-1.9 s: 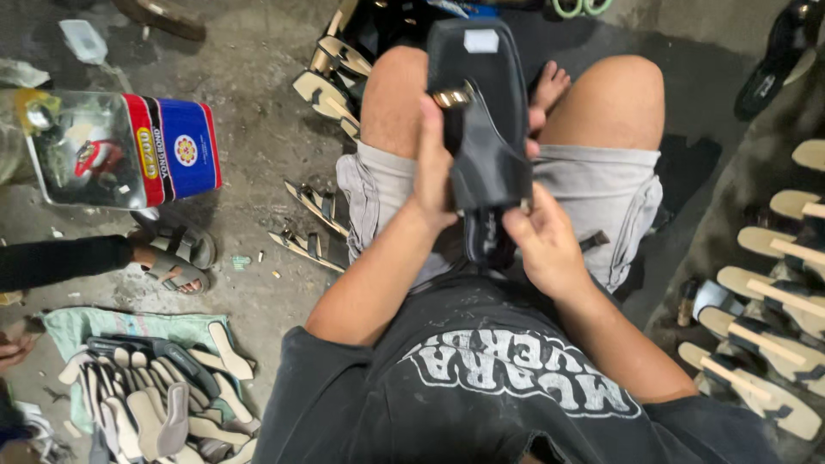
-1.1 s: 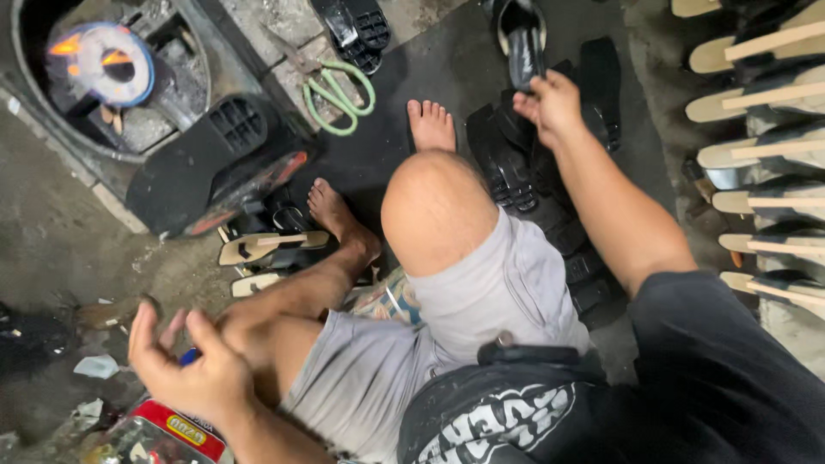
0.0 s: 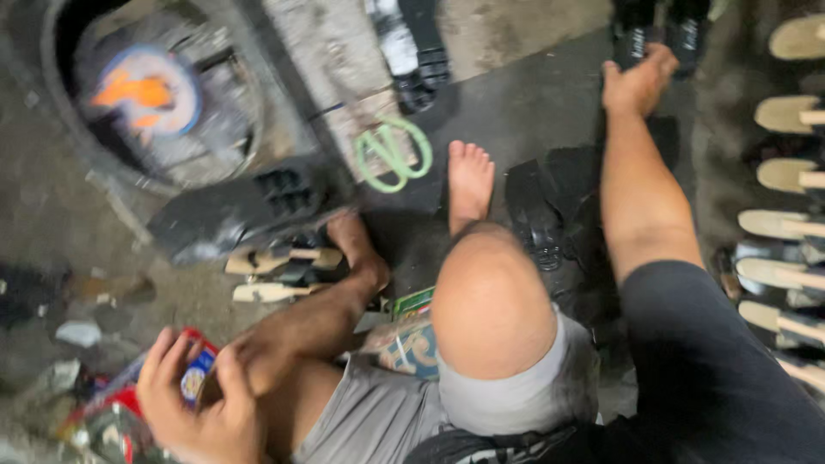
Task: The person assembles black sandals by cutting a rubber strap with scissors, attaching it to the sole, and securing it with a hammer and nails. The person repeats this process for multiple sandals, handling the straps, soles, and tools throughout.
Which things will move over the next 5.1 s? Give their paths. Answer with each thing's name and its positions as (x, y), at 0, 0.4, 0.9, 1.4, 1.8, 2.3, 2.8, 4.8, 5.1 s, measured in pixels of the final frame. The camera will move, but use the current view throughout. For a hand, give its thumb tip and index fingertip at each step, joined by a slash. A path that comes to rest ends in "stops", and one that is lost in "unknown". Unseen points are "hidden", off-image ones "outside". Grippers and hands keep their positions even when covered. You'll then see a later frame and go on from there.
green-handled scissors: (383, 144) (383, 144) (383, 144) (383, 144) (435, 128) (450, 410) (518, 463) (435, 73) (396, 92)
black rubber heeled sole: (423, 39) (423, 39) (360, 68) (285, 102) (216, 134) (479, 245) (443, 282) (405, 313) (351, 301)
left hand: (227, 349)/(188, 346) (247, 344)/(201, 320) unknown
right hand: (609, 57)/(655, 36) (432, 82)/(430, 62) (288, 222)/(298, 206) (382, 195)/(403, 178) (423, 136)/(454, 135) (416, 453)/(426, 411) outside/(485, 437) (441, 85)/(471, 57) (404, 94)/(413, 76)

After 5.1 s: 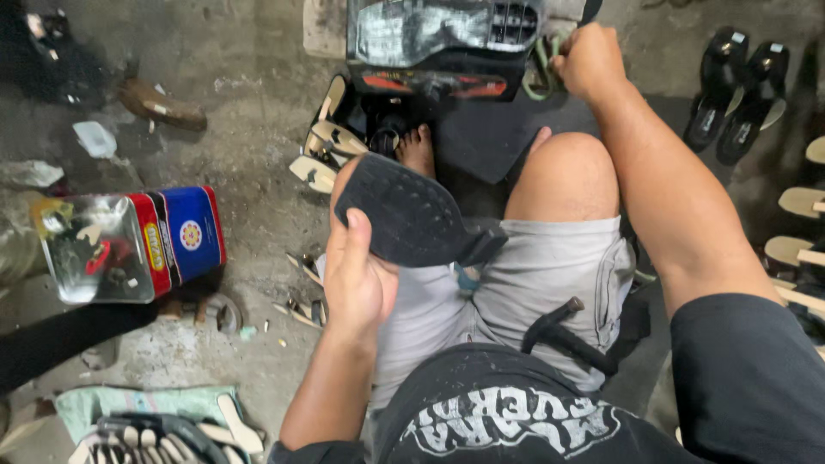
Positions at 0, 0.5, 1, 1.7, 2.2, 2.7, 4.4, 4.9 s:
black rubber heeled sole: (415, 217) outside outside (491, 2) (458, 25) hidden (397, 42) (397, 42)
black rubber heeled sole: (445, 31) (445, 31) (445, 31) (445, 31) (445, 31) (523, 289) (524, 252) (524, 252)
left hand: (352, 214)/(370, 174) outside outside (448, 59)/(434, 25) (417, 40)/(387, 15) unknown
right hand: (552, 67)/(564, 58) (497, 67)/outside (517, 9)/outside (541, 27)/outside unknown

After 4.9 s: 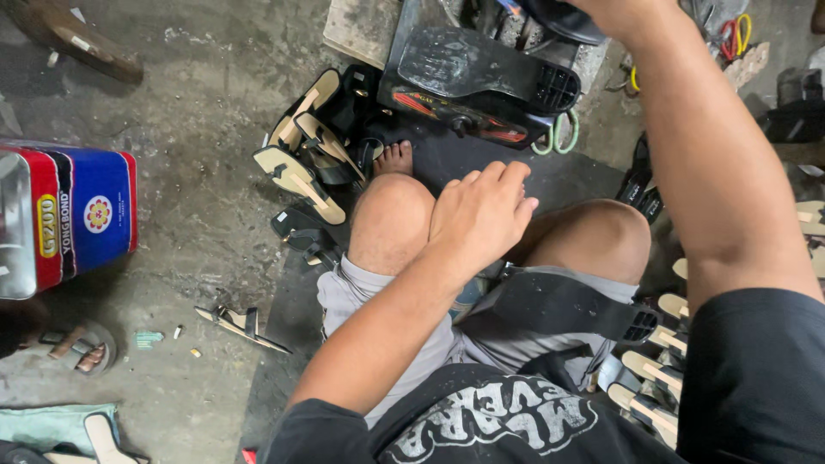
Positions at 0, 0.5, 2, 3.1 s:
black rubber heeled sole: (561, 309) (561, 309) (565, 388) (556, 415)
black-strapped sandal upper with tan insole: hidden hidden (503, 292) (491, 315)
left hand: (531, 203)/(521, 177) (523, 168)/(466, 93) (579, 449)/(604, 353) (606, 457)/(605, 381)

